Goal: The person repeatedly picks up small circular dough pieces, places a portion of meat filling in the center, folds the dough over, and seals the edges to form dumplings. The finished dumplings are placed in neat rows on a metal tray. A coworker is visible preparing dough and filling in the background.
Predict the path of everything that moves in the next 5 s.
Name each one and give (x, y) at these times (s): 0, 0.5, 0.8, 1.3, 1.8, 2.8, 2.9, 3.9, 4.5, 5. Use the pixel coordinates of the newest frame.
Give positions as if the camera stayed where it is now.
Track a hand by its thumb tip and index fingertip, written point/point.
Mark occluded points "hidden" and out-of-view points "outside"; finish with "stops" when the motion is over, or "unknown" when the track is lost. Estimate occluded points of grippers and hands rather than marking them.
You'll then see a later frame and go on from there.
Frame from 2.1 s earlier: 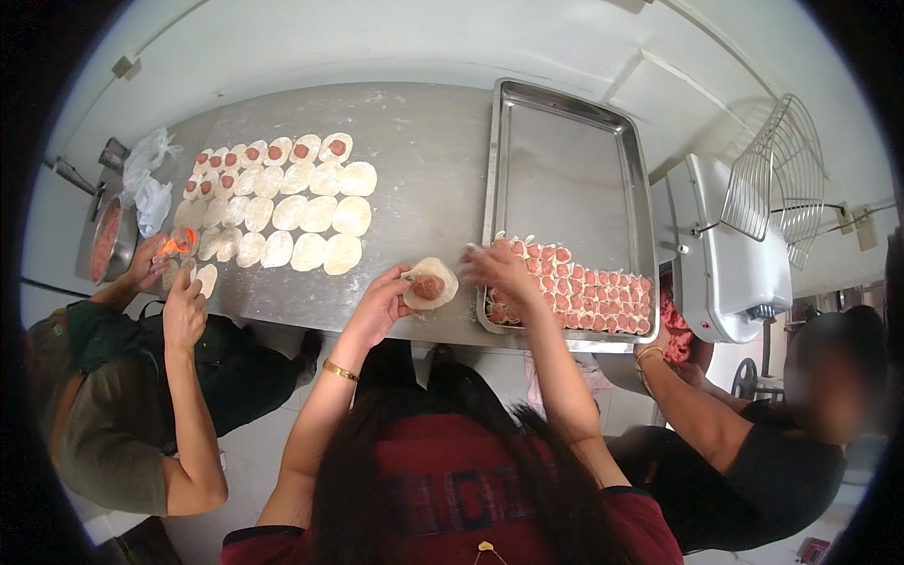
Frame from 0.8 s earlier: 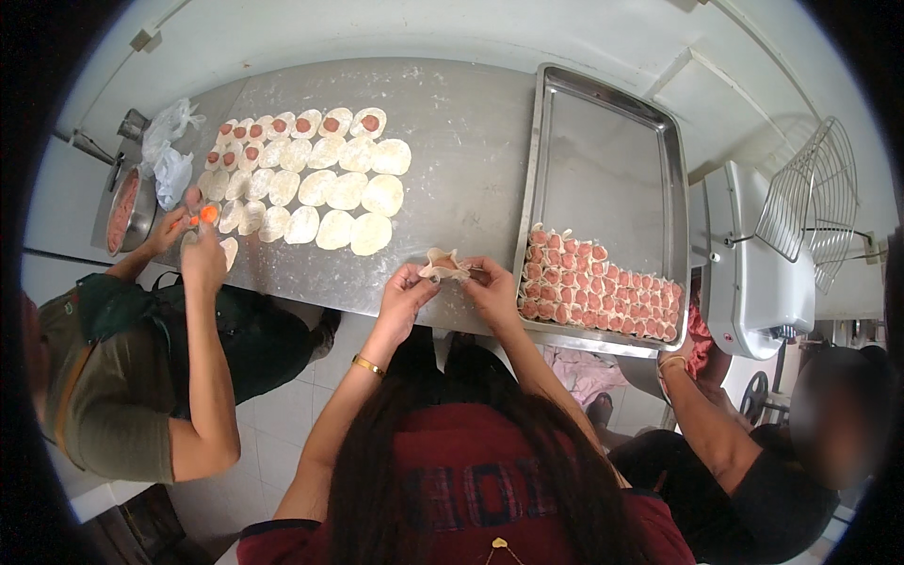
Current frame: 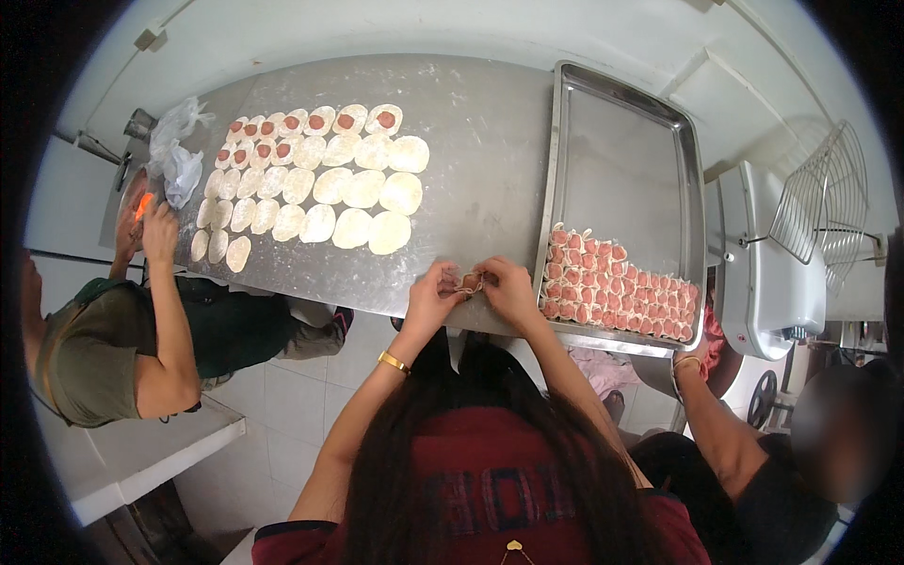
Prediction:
meat-filled dumpling wrapper: (470, 282) (472, 288) (469, 287) (470, 287) (474, 285) (473, 286) (472, 287) (630, 247) (630, 255) (633, 260)
left hand: (464, 292)/(456, 271) (468, 298)/(463, 281) (468, 297)/(461, 280) (465, 296)/(462, 280) (465, 293)/(464, 275) (465, 294)/(462, 281) (464, 294)/(462, 282) (426, 283)/(424, 276) (426, 284)/(424, 277) (386, 182)/(384, 175)
right hand: (486, 281)/(479, 267) (488, 289)/(479, 274) (483, 289)/(476, 279) (480, 285)/(477, 277) (488, 285)/(483, 277) (485, 287)/(476, 275) (484, 287)/(474, 275) (626, 253)/(623, 238) (628, 257)/(622, 245) (642, 259)/(634, 243)

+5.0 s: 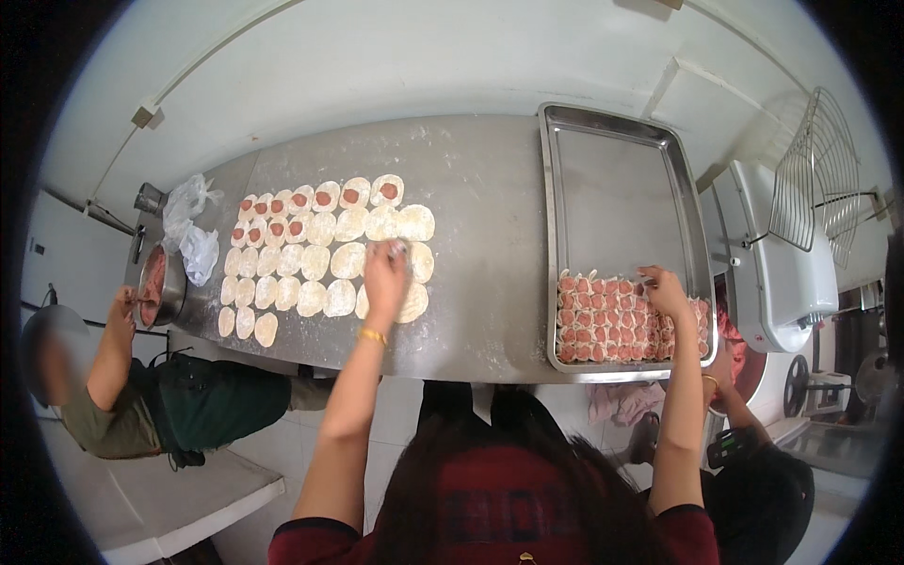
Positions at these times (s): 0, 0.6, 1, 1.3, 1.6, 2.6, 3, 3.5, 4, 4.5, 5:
meat-filled dumpling wrapper: (387, 191) (360, 190) (358, 188) (412, 223) (483, 300) (470, 320) (484, 320) (490, 338) stops
left hand: (398, 253)/(394, 247) (352, 189)/(353, 190) (340, 191)/(346, 188) (392, 214)/(396, 215) (461, 280)/(470, 280) (460, 332)/(459, 324) (472, 334)/(470, 320) (485, 348)/(478, 331) (499, 345)/(487, 337) stops
right hand: (649, 285)/(639, 271) (679, 335)/(682, 311) (641, 283)/(631, 265) (634, 287)/(623, 273) (535, 276)/(519, 282) (491, 329)/(490, 316) (498, 328)/(498, 314) (505, 334)/(495, 321) (509, 335)/(503, 327) stops

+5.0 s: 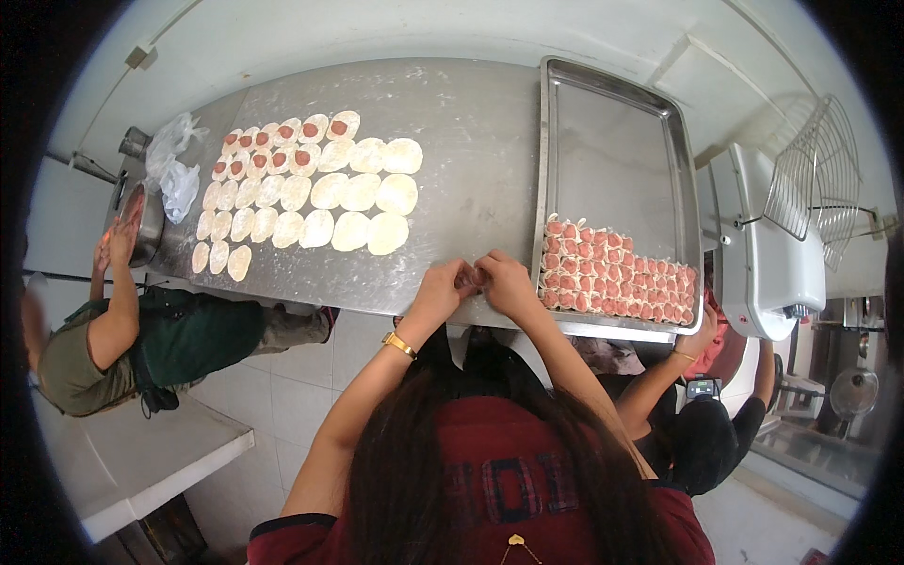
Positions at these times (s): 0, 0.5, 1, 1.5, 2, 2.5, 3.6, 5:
meat-filled dumpling wrapper: (473, 278) (474, 278) (471, 276) (472, 278) (471, 275) (619, 228) (639, 244) (639, 246)
meat-filled dumpling wrapper: (342, 127) (342, 127) (342, 127) (342, 127) (342, 127) (323, 126) (458, 253) (450, 260)
left hand: (474, 288)/(469, 274) (473, 286)/(467, 274) (469, 287)/(467, 271) (392, 204)/(391, 198) (345, 142)/(332, 141) (307, 134)/(316, 130) (413, 247)/(426, 244) (426, 260)/(435, 250)
right hand: (489, 278)/(480, 267) (492, 281)/(483, 271) (489, 277)/(478, 267) (483, 286)/(477, 262) (488, 290)/(484, 273) (614, 243)/(617, 226) (636, 244)/(626, 237) (472, 263)/(468, 251)

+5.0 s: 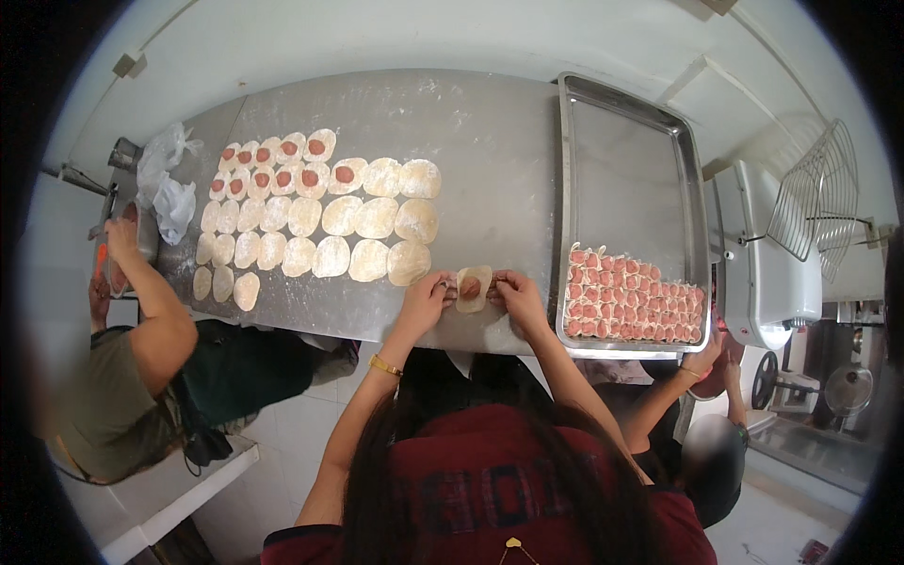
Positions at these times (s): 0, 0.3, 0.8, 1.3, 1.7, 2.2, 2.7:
meat-filled dumpling wrapper: (472, 288) (474, 290) (475, 287) (491, 310) (487, 304) stops
left hand: (444, 286)/(452, 274) (459, 297)/(462, 276) (461, 292)/(458, 288) (472, 314)/(470, 309) (474, 313)/(470, 298) (475, 315)/(469, 301) (479, 318)/(474, 302)
right hand: (490, 288)/(486, 275) (486, 296)/(486, 277) (490, 297)/(490, 282) (505, 315)/(501, 296) (499, 309)/(493, 290) (497, 307)/(492, 293) (503, 311)/(495, 297)

